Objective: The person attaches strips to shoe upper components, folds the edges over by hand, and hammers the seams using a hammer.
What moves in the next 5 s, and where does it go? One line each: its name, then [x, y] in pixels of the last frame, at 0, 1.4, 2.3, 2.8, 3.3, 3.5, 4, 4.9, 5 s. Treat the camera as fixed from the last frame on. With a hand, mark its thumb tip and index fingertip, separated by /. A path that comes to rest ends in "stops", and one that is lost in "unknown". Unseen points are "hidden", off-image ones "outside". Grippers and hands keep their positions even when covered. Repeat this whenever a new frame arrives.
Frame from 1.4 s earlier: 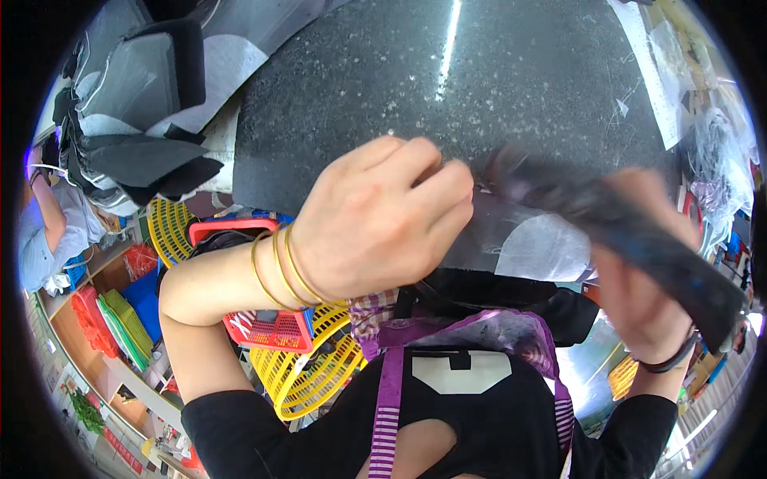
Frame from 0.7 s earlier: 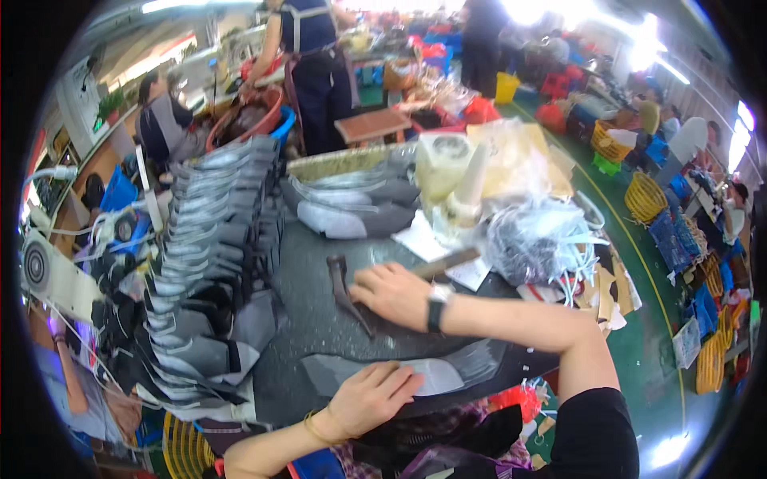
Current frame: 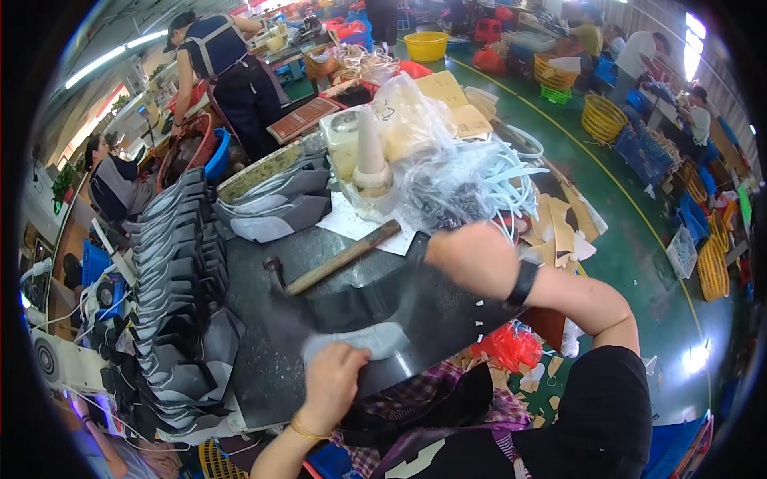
black and grey shoe upper: [366, 317] [371, 333] [371, 333] [371, 333] [366, 348] [359, 345] [374, 355] [357, 357] [354, 358]
pale blue strip: hidden [528, 87] [497, 79] [560, 141] [374, 362] [353, 356] [382, 361] [395, 358] [393, 360]
bundle of pale blue strips: [494, 186] [512, 166] [504, 198] [467, 218] hidden hidden hidden hidden hidden
left hand: [351, 370]/[355, 356] [492, 202]/[480, 154] [487, 142]/[497, 146] [412, 335]/[408, 321] [354, 401]/[342, 374] [363, 405]/[343, 375] [362, 410]/[344, 378] [375, 399]/[377, 378] [387, 399]/[389, 376]
right hand: [449, 251]/[446, 243] [525, 6]/[517, 7] [497, 29]/[492, 34] [491, 73]/[478, 73] [355, 363]/[366, 370] [347, 357]/[361, 365] [406, 368]/[402, 358] [436, 360]/[450, 350] [436, 359]/[451, 349]

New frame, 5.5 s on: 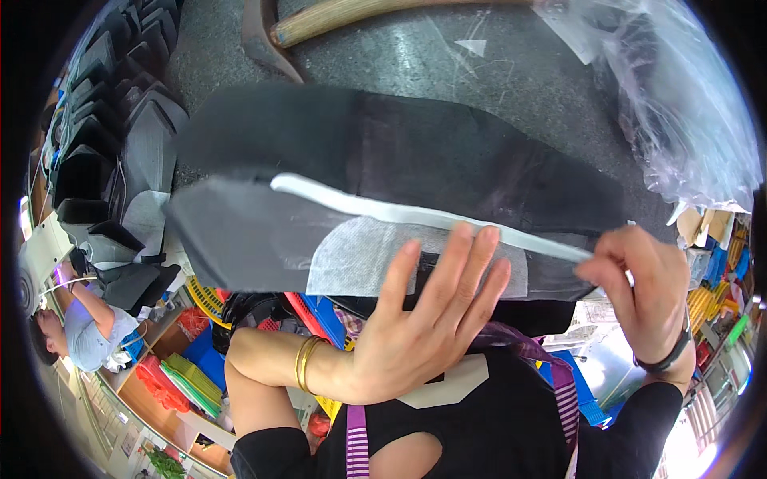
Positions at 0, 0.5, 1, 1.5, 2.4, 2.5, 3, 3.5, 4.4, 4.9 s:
black and grey shoe upper: [389, 204] [390, 198] [386, 205] [403, 204] [391, 216] [397, 228] [429, 258] [440, 258] [439, 259] [429, 249]
pale blue strip: [443, 220] [432, 215] [410, 218] [413, 215] [393, 230] [379, 230] hidden hidden hidden hidden
left hand: [466, 304]/[494, 268] [489, 313]/[511, 264] [508, 291]/[538, 256] [507, 289]/[544, 252] [392, 308]/[419, 272] [390, 314]/[414, 278] [355, 322]/[357, 289] [284, 230]/[258, 194] [284, 251]/[282, 223] [292, 251]/[310, 239]
right hand: [575, 266]/[600, 257] [581, 231]/[592, 231] [620, 310]/[628, 279] [578, 215]/[594, 183] [553, 308]/[549, 279] [547, 309]/[541, 285] [468, 297]/[451, 261] [425, 294]/[413, 278] [357, 306]/[330, 268] [329, 302]/[327, 263]

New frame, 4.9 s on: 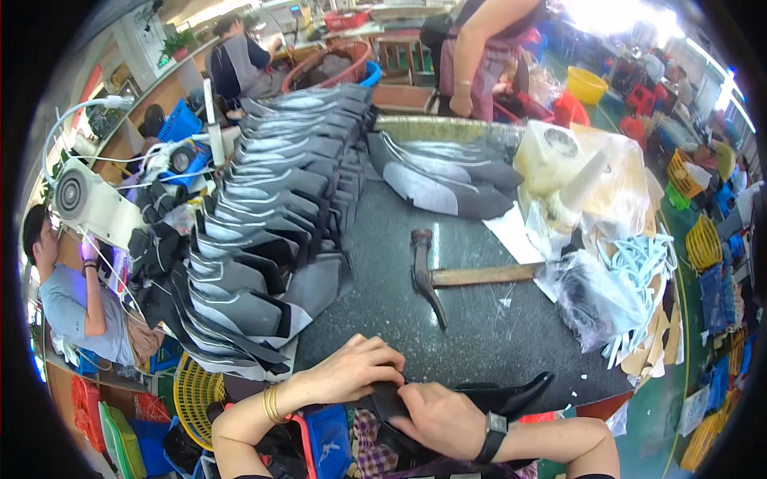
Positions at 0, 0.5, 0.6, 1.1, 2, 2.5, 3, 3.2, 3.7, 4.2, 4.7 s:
hammer with wooden handle: [467, 277] [467, 277] [467, 277] [467, 277] [453, 272] [569, 299] [697, 210] [730, 247] [658, 302] [609, 335] [596, 402]
black and grey shoe upper: [440, 193] [440, 193] [440, 193] [435, 186] [307, 366] [448, 410] [463, 402] [463, 402] [463, 402] [461, 396] [465, 418]
clear plastic bag: [590, 297] [590, 297] [590, 297] [590, 297] [590, 297] [590, 297] [602, 301] [603, 292] [610, 227] stops
left hand: [377, 386]/[398, 379] [417, 423]/[443, 395] [411, 423]/[438, 402] [425, 192]/[433, 166] [281, 379]/[272, 310] [467, 395]/[464, 385] [567, 329]/[578, 269] [584, 288]/[588, 263] [600, 220]/[599, 210] [469, 372]/[480, 337] [501, 396]/[512, 366]
right hand: [399, 419]/[407, 394] [468, 429]/[464, 415] [470, 425]/[468, 415] [421, 365]/[417, 352] [432, 269]/[423, 249] [509, 316]/[512, 267] [748, 220]/[726, 162] unknown

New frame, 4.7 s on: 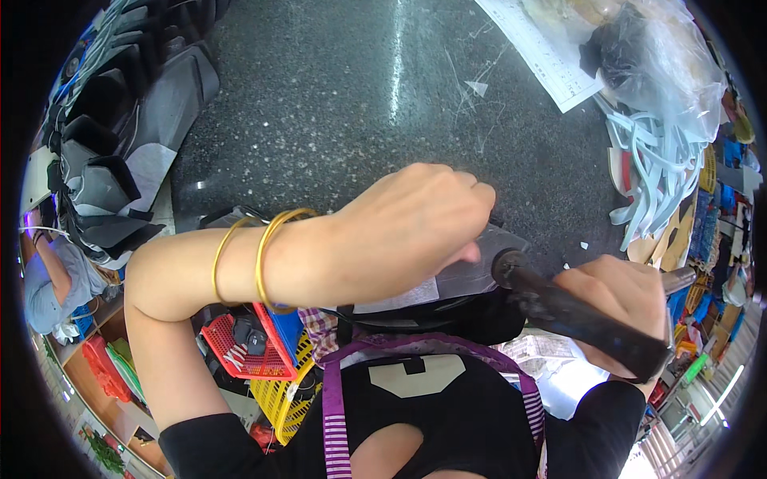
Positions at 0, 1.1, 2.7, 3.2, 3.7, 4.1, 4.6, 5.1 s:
hammer with wooden handle: [593, 314] [645, 287] [581, 255] [563, 267] [590, 217] [572, 246] [527, 275] [466, 287]
black and grey shoe upper: [401, 290] [409, 268] [409, 275] [413, 278] [455, 250] [440, 250] [406, 263] [369, 264]
left hand: [459, 260]/[481, 212] [464, 248]/[489, 217] [411, 251]/[440, 234] [367, 271]/[390, 254] [429, 219]/[442, 201] [390, 231]/[402, 218] [347, 235]/[359, 223] [314, 212]/[321, 189]
right hand: [557, 313]/[566, 280] [606, 288]/[617, 264] [544, 261]/[537, 241] [522, 269]/[512, 247] [560, 225]/[556, 206] [519, 238]/[520, 219] [472, 265]/[470, 246] [419, 283]/[418, 263]

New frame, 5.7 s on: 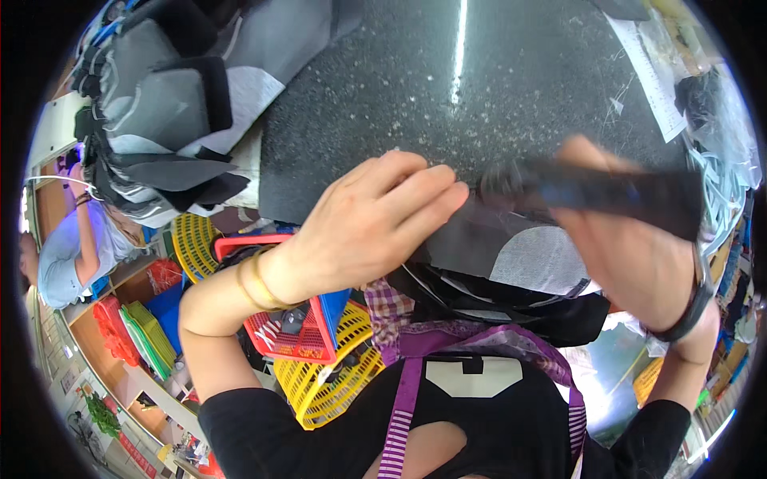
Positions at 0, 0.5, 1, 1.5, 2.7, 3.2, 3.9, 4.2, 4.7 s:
hammer with wooden handle: [605, 198] [602, 76] stops
black and grey shoe upper: [509, 249] [530, 207] [510, 169] [560, 172] [560, 172] [530, 183] [532, 204] [532, 212] [518, 199]
pale blue strip: hidden hidden hidden hidden [680, 232] [582, 241] [526, 239] [555, 232] [552, 225]
left hand: [417, 222]/[440, 198] [515, 252]/[553, 238] [485, 230]/[557, 230] [705, 203]/[710, 187] [650, 294]/[649, 273] [472, 250]/[487, 204] [464, 266]/[485, 221] [458, 273]/[483, 228] [515, 276]/[534, 242]
right hand: [560, 210]/[549, 191] [574, 100]/[567, 70] [659, 236]/[672, 213] [728, 196]/[730, 197] [719, 184]/[679, 133] [567, 229]/[550, 236] [536, 263]/[537, 248] [582, 251]/[597, 253] [586, 268]/[608, 266]

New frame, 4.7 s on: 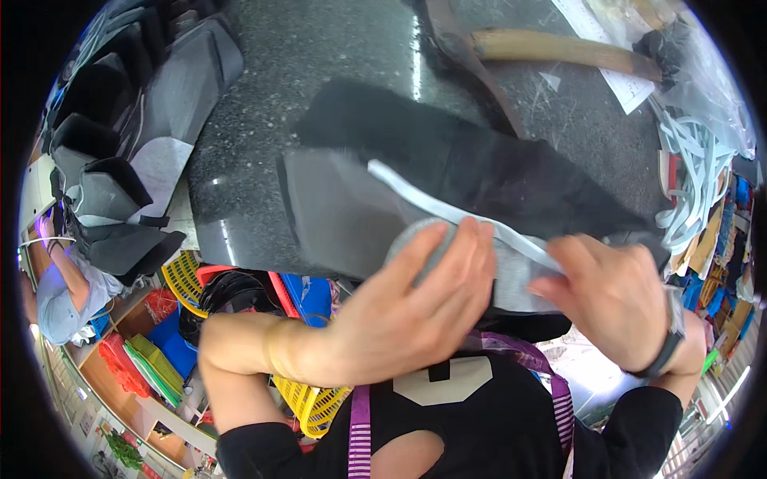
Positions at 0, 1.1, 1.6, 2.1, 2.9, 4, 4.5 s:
black and grey shoe upper: [455, 204] [440, 219] [453, 196] [460, 191] [486, 207] [463, 249] [476, 249]
pale blue strip: [497, 230] [465, 237] [474, 209] [452, 202] [452, 181] [392, 207] hidden
left hand: [456, 290]/[475, 252] [526, 310]/[562, 278] [536, 290]/[564, 264] [525, 289]/[550, 268] [464, 288]/[499, 252] [402, 311]/[408, 278] [392, 281]/[397, 256]
right hand: [542, 274]/[570, 269] [592, 251]/[604, 253] [603, 237]/[606, 222] [596, 218]/[614, 193] [584, 284]/[591, 269] [505, 292]/[489, 251] [460, 283]/[457, 248]

